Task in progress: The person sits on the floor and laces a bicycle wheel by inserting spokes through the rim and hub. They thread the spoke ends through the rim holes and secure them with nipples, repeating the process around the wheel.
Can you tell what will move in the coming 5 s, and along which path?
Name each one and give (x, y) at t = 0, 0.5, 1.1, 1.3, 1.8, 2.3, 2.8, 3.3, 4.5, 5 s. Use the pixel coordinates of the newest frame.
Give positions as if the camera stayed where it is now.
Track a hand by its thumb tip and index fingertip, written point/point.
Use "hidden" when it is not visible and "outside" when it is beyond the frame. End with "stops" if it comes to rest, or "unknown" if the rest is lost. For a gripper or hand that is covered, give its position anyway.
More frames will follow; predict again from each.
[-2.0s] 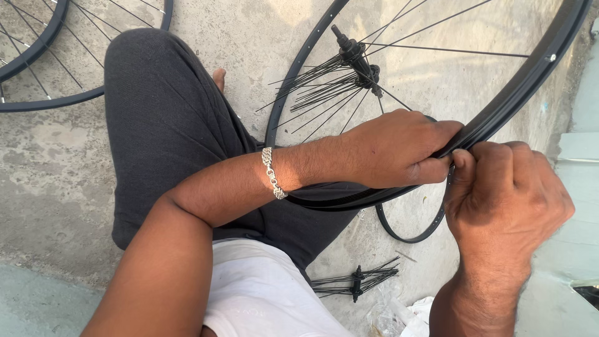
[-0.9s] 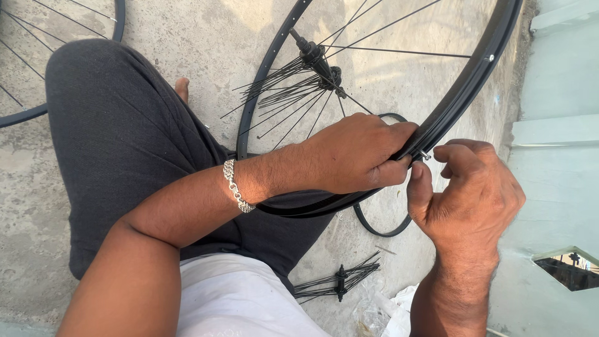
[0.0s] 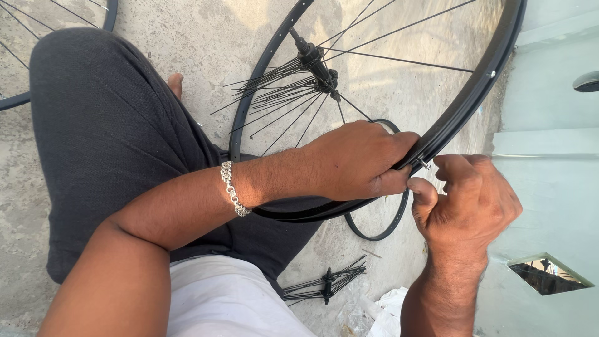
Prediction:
partly laced black bicycle wheel: (317, 66) (318, 64) (316, 64) (319, 67) (335, 62) (323, 51) (330, 53) (334, 68) (362, 103) (392, 86)
silver spoke nipple: (425, 165) (417, 169) (422, 164) (425, 165) (435, 101) stops
black spoke: hidden hidden hidden hidden (344, 105) (333, 90) (335, 113) (333, 108) (326, 104) (340, 92)
left hand: (409, 177)/(397, 162) (400, 177)/(393, 164) (398, 177)/(394, 164) (404, 176)/(401, 161) (387, 168)/(407, 127) (382, 133)/(393, 121) (336, 176)/(349, 150) (339, 174)/(345, 172) (334, 178)/(313, 170) (338, 170)/(329, 162)
right hand: (411, 172)/(445, 165) (429, 167)/(434, 168) (431, 165)/(434, 167) (427, 163)/(435, 168) (398, 197)/(402, 162) (330, 194)/(342, 178) (333, 196)/(344, 178) (330, 194)/(345, 176) (314, 212)/(320, 209) (316, 208)/(316, 208)

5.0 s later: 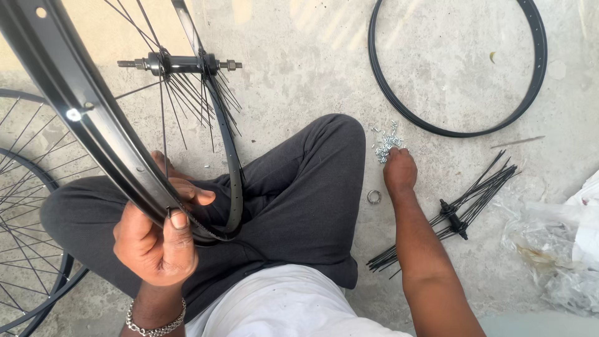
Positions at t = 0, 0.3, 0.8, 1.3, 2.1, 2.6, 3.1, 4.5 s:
partly laced black bicycle wheel: (183, 65) (183, 73) (166, 84) (101, 113) (100, 119) (119, 111) (107, 129) (113, 138)
silver spoke nipple: hidden hidden hidden (368, 185) (174, 127) (195, 131) hidden (234, 216)
black spoke: (163, 117) hidden hidden hidden hidden hidden (148, 152) (149, 159)
left hand: (177, 208)/(185, 196) (184, 210)/(190, 196) (190, 207)/(198, 195) (196, 212)/(184, 196) (201, 201)/(187, 179) (210, 212)/(186, 172) (213, 209)/(191, 177) (223, 210)/(203, 186)
right hand: (389, 154)/(391, 153) (385, 161)/(392, 159) (366, 189)/(365, 188) (365, 186)/(365, 183) (177, 147)/(179, 131) (193, 140)/(194, 132) (302, 186)/(293, 186) (234, 215)/(236, 216)

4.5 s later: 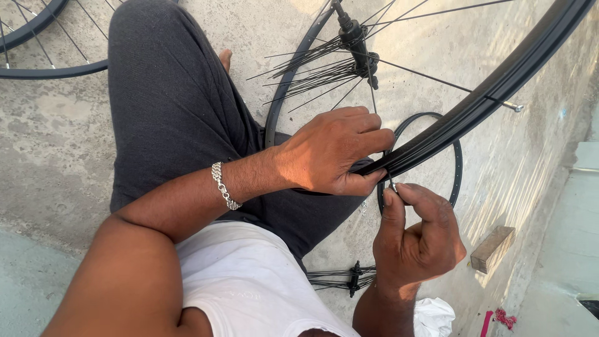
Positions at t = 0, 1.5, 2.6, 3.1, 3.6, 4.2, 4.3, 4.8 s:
right hand: (389, 186)/(403, 190) (384, 179)/(403, 193) (368, 185)/(390, 203) (383, 184)/(408, 195) (391, 186)/(402, 196) (387, 178)/(402, 194) (388, 179)/(398, 198) (392, 182)/(396, 201)

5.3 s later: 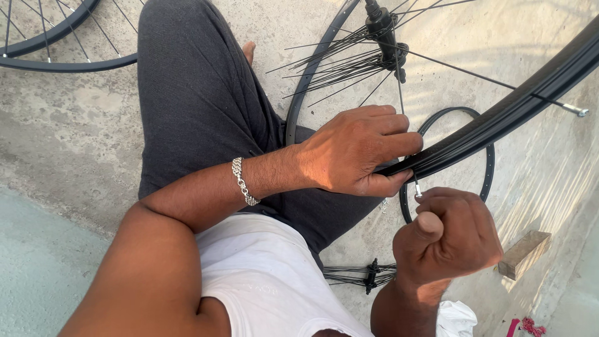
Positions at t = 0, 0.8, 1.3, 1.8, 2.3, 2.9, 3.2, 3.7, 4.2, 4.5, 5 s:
partly laced black bicycle wheel: (387, 40) (405, 40) (421, 18) (423, 25) (418, 41) (416, 36) (416, 37) (418, 38) (416, 33) (423, 32) (463, 46)
silver spoke nipple: (418, 191) (544, 44) stops
black spoke: hidden hidden hidden hidden hidden hidden hidden hidden (399, 114) (436, 94) (468, 104)
left hand: (405, 177)/(411, 150) (413, 182)/(422, 142) (472, 99)/(481, 35) (352, 35)/(359, 6) (391, 81)/(379, 105) (368, 31)/(387, 17) (365, 31)/(376, 21) (362, 36)/(366, 29) (395, 106)/(402, 98) (440, 146)/(456, 132) (470, 190)/(477, 135)
right hand: (440, 220)/(431, 218) (317, 225)/(370, 183) (425, 160)/(452, 148) (434, 161)/(449, 148) (382, 156)/(384, 144) (379, 159)/(381, 152) (381, 160)/(382, 154) (378, 160)/(379, 154) (374, 162)/(375, 154) (373, 167)/(373, 160) (376, 171)/(380, 170)

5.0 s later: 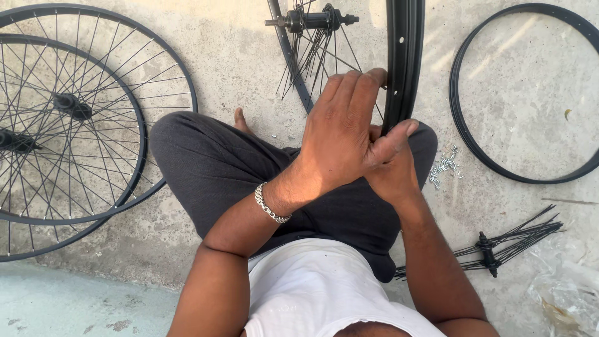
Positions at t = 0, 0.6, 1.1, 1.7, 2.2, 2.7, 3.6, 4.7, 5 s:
partly laced black bicycle wheel: (314, 20) (391, 36) (368, 3) (343, 11) (298, 22) (268, 27) (256, 38) (257, 33) (264, 35)
silver spoke nipple: hidden hidden hidden (446, 154) (436, 130) (363, 122) (332, 114) (325, 119) (327, 120)
black spoke: (342, 62) (367, 68) hidden hidden hidden hidden hidden (287, 61) (289, 58)
left hand: (409, 127)/(379, 75) (378, 119)/(344, 110) (360, 104)/(342, 98) (358, 107)/(349, 85) (335, 122)/(334, 99) (327, 129)/(322, 96) (323, 127)/(325, 100) (319, 118)/(330, 112) (317, 121)/(327, 118)
right hand: (348, 152)/(353, 149) (434, 149)/(435, 146) (433, 158)/(433, 152) (446, 152)/(445, 152) (439, 131)/(438, 126) (361, 126)/(366, 120) (329, 120)/(341, 114) (329, 123)/(332, 113) (328, 125)/(330, 115)

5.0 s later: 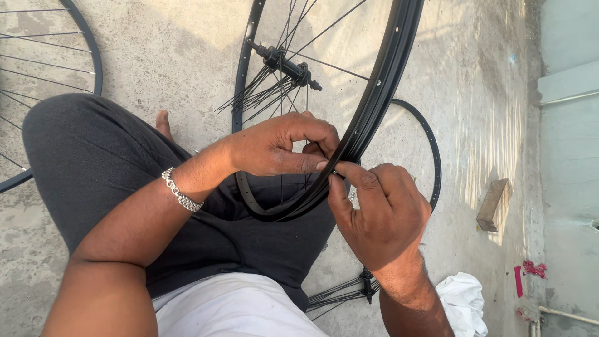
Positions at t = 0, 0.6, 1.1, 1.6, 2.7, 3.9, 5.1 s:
partly laced black bicycle wheel: (286, 66) (305, 63) (299, 72) stops
silver spoke nipple: (335, 171) (315, 165) stops
black spoke: (307, 98) (320, 98) (314, 103) stops
left hand: (325, 170)/(328, 168) (303, 165)/(309, 160) (311, 160)/(311, 162) (307, 163)/(322, 164) (307, 166)/(315, 165) (309, 163)/(313, 169) (308, 163)/(312, 170)
right hand: (332, 176)/(342, 168) (312, 171)/(328, 162) (316, 173)/(328, 167) (319, 171)/(330, 162) (318, 169)/(329, 163) stops

